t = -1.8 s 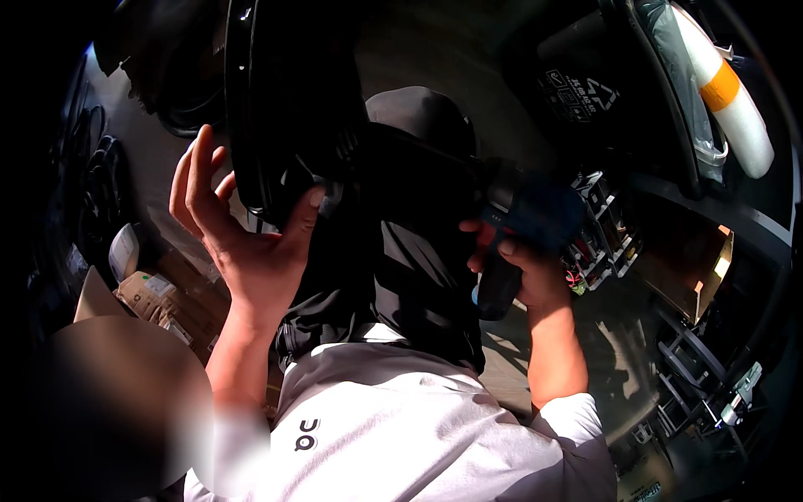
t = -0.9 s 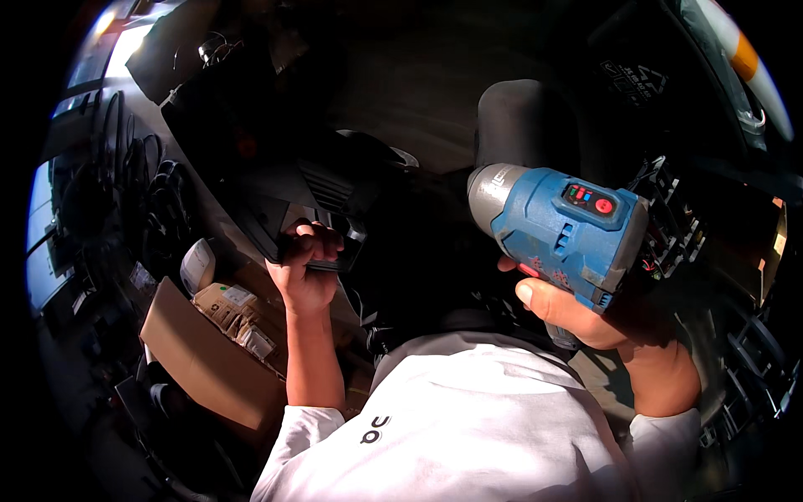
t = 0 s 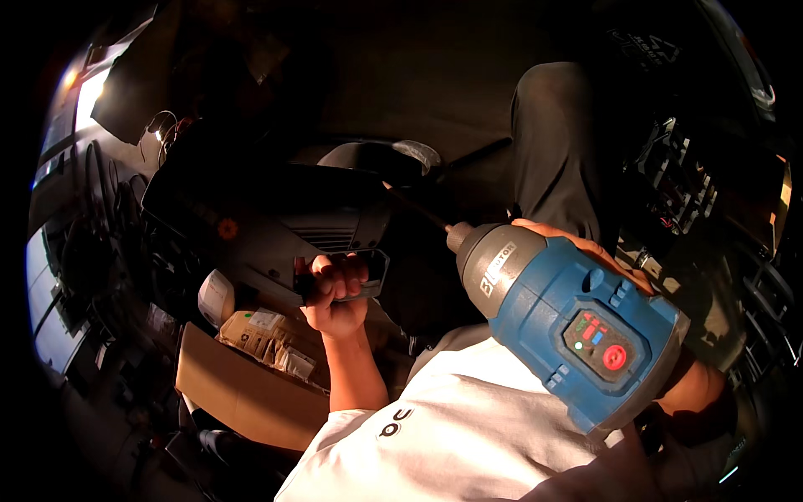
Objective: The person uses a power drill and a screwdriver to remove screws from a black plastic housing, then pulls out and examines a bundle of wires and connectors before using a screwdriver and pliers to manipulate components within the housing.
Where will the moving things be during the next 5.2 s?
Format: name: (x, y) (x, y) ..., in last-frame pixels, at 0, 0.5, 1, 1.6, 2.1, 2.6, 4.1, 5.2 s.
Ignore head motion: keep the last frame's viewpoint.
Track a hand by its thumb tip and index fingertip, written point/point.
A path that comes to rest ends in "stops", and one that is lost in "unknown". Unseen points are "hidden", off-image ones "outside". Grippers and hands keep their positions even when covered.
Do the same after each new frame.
blue cordless power drill: (571, 320) (581, 325) (582, 342) (585, 338) (574, 334) (631, 342) (540, 370) (527, 387)
black plastic charging gun housing with cable: (261, 220) (261, 220) (260, 213) (265, 206) (265, 209) (272, 193) (281, 189) (281, 177)
left hand: (327, 284)/(319, 284) (327, 285)/(312, 258) (326, 285)/(305, 241) (328, 279)/(316, 260) (329, 275)/(313, 254) (327, 268)/(307, 225) (332, 260)/(309, 204) (325, 255)/(307, 199)
right hand: (545, 383)/(535, 278) (560, 399)/(548, 267) (561, 410)/(555, 245) (555, 401)/(559, 254) (546, 378)/(555, 254) (549, 396)/(557, 266) (525, 394)/(526, 311) (535, 371)/(528, 301)

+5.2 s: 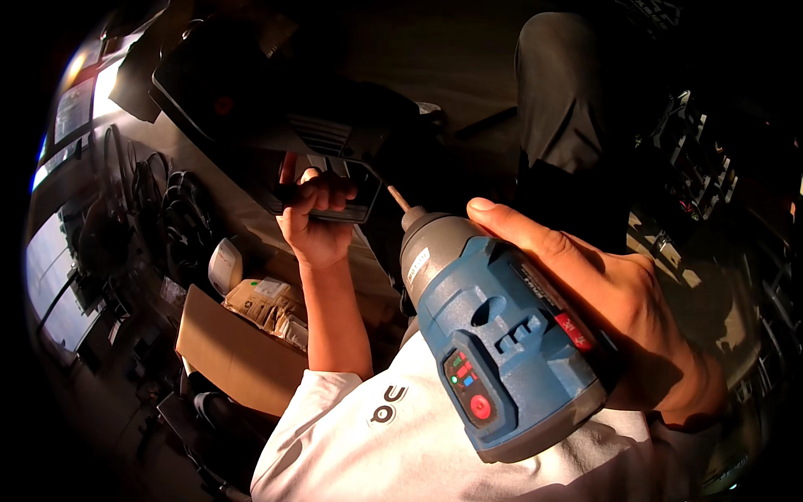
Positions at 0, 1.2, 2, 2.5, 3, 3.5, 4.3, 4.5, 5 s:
blue cordless power drill: (499, 333) (758, 160) (663, 15) (660, 3) outside (667, 4) outside outside outside
black plastic charging gun housing with cable: (270, 119) outside outside (504, 17) (502, 16) (486, 3) (278, 52) (258, 66) (270, 64)
left hand: (307, 195)/(295, 142) (319, 5)/(329, 10) (519, 20)/(515, 28) (549, 37)/(533, 46) (545, 34)/(534, 48) (532, 21)/(530, 32) (264, 101)/(275, 91) (251, 116)/(254, 112) (251, 124)/(260, 118)
right hand: (514, 317)/(496, 213) (711, 195)/(706, 138) (638, 21)/(631, 10) (637, 2)/(633, 9) outside/(635, 9) (647, 1)/(641, 8) (580, 6)/outside (561, 1)/outside outside

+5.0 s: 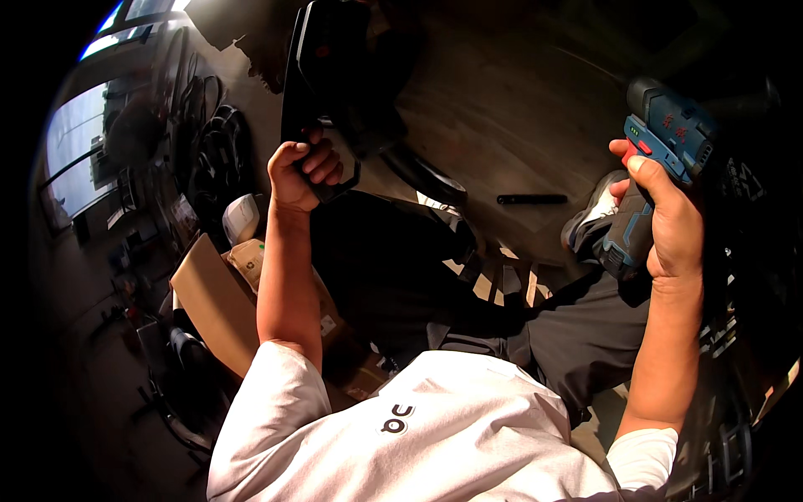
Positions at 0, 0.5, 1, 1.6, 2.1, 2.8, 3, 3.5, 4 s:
blue cordless power drill: (665, 138) (608, 178) (562, 181) (541, 176) (548, 179) (588, 190) (594, 198) (555, 191) (547, 196)
black plastic charging gun housing with cable: (336, 85) (367, 72) (382, 75) (384, 75) (385, 77) (383, 76) (385, 75) (388, 76) (390, 78)
left hand: (300, 144)/(310, 140) (334, 123)/(348, 119) (349, 117)/(360, 114) (349, 116)/(364, 113) (352, 117)/(367, 113) (349, 116)/(363, 114) (348, 116)/(361, 113) (348, 115)/(362, 112) (352, 114)/(368, 110)
right hand: (634, 158)/(625, 139) (575, 242)/(564, 182) (541, 247)/(536, 201) (538, 234)/(558, 225) (540, 238)/(555, 223) (554, 268)/(565, 234) (562, 276)/(572, 240) (543, 251)/(556, 237) (546, 249)/(561, 230)

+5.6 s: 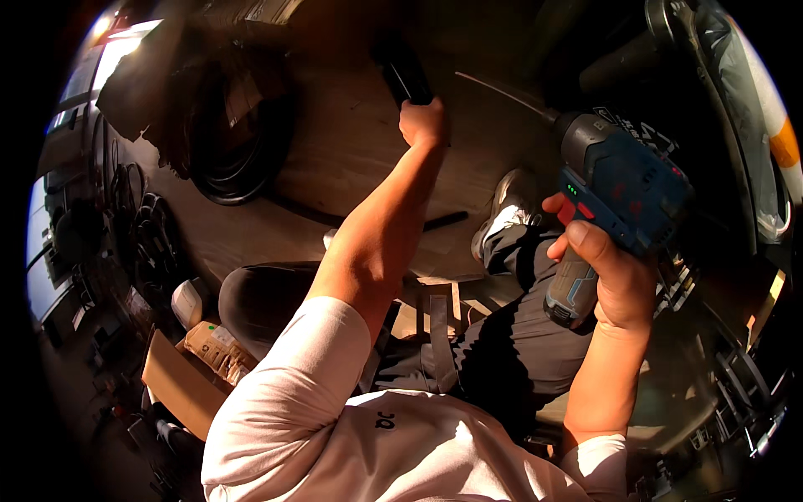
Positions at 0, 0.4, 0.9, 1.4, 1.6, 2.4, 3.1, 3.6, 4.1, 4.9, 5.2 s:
blue cordless power drill: (621, 186) (659, 184) (632, 189) (630, 187) (640, 191) (651, 207) (644, 194) (643, 192) (503, 236) (438, 236) (442, 241)
black plastic charging gun housing with cable: (404, 70) (459, 108) (460, 95) (454, 99) (451, 108) (446, 108) (445, 95) (416, 79) (203, 105) (198, 122) (210, 117)
left hand: (435, 96)/(420, 104) (460, 161)/(438, 149) (459, 168)/(449, 176) (448, 168)/(436, 171) (446, 178)/(435, 182) (442, 175)/(432, 177) (441, 168)/(430, 170) (411, 182)/(404, 183) (259, 204)/(257, 210) (250, 236)/(249, 233) (258, 234)/(255, 230)
right hand: (577, 226)/(574, 183) (629, 199)/(624, 178) (588, 212)/(591, 180) (590, 213)/(589, 181) (602, 217)/(599, 184) (619, 225)/(611, 193) (607, 218)/(605, 182) (606, 211)/(599, 180) (463, 308)/(440, 222) (390, 314)/(381, 230) (390, 318)/(380, 227)

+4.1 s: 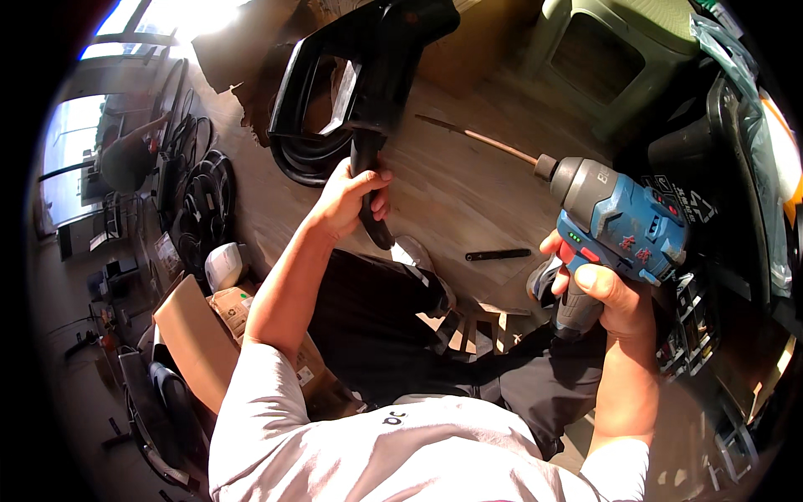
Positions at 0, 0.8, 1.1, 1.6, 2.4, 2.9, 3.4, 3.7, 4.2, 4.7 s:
blue cordless power drill: (617, 228) (580, 219) (582, 223) (592, 214) (476, 257) (447, 287) (470, 298) (490, 293) (523, 284) (721, 417)
black plastic charging gun housing with cable: (366, 69) (356, 81) (368, 82) (401, 91) (360, 87) (345, 90) (352, 92) (349, 90) (364, 84) (363, 61)
left hand: (389, 174)/(382, 179) (373, 197)/(368, 196) (381, 198)/(374, 196) (409, 210)/(403, 206) (370, 236)/(366, 231) (359, 242)/(356, 235) (362, 242)/(358, 236) (365, 237)/(358, 233) (375, 233)/(368, 227) (386, 178)/(382, 183)
right hand: (588, 273)/(570, 217) (538, 268)/(525, 213) (534, 273)/(527, 210) (529, 261)/(547, 193) (489, 356)/(511, 241) (480, 400)/(517, 282) (490, 402)/(519, 300) (485, 390)/(506, 291) (487, 378)/(503, 287) (665, 416)/(702, 367)

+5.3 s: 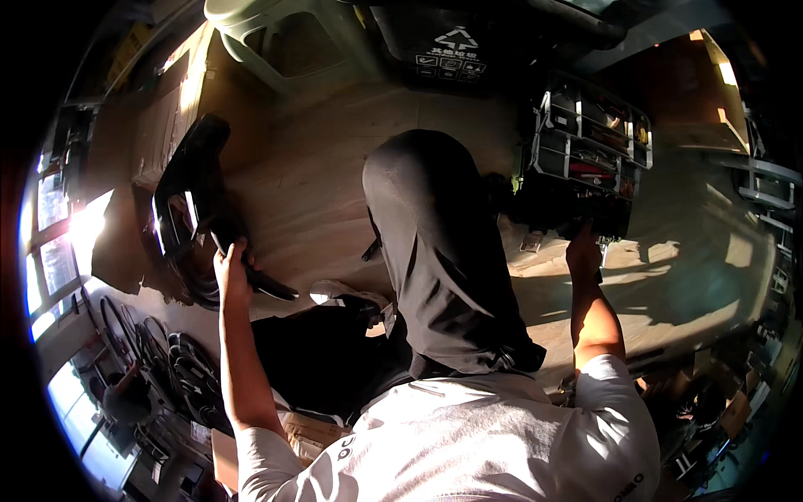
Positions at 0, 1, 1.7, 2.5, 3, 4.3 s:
black plastic charging gun housing with cable: (194, 186) (245, 170) (261, 178) (264, 182) (268, 174) (241, 216)
small black plastic cable clamp: hidden hidden (266, 237) (271, 241) (235, 252) hidden
left hand: (245, 238)/(244, 239) (309, 238)/(295, 239) (249, 250)/(272, 204) (272, 247)/(277, 217) (234, 251)/(244, 231) (209, 223)/(217, 206)
right hand: (578, 240)/(594, 219) (237, 191)/(248, 194) (267, 212)/(271, 204) (267, 215)/(273, 200) (266, 204)/(271, 192) (251, 247)/(254, 200)

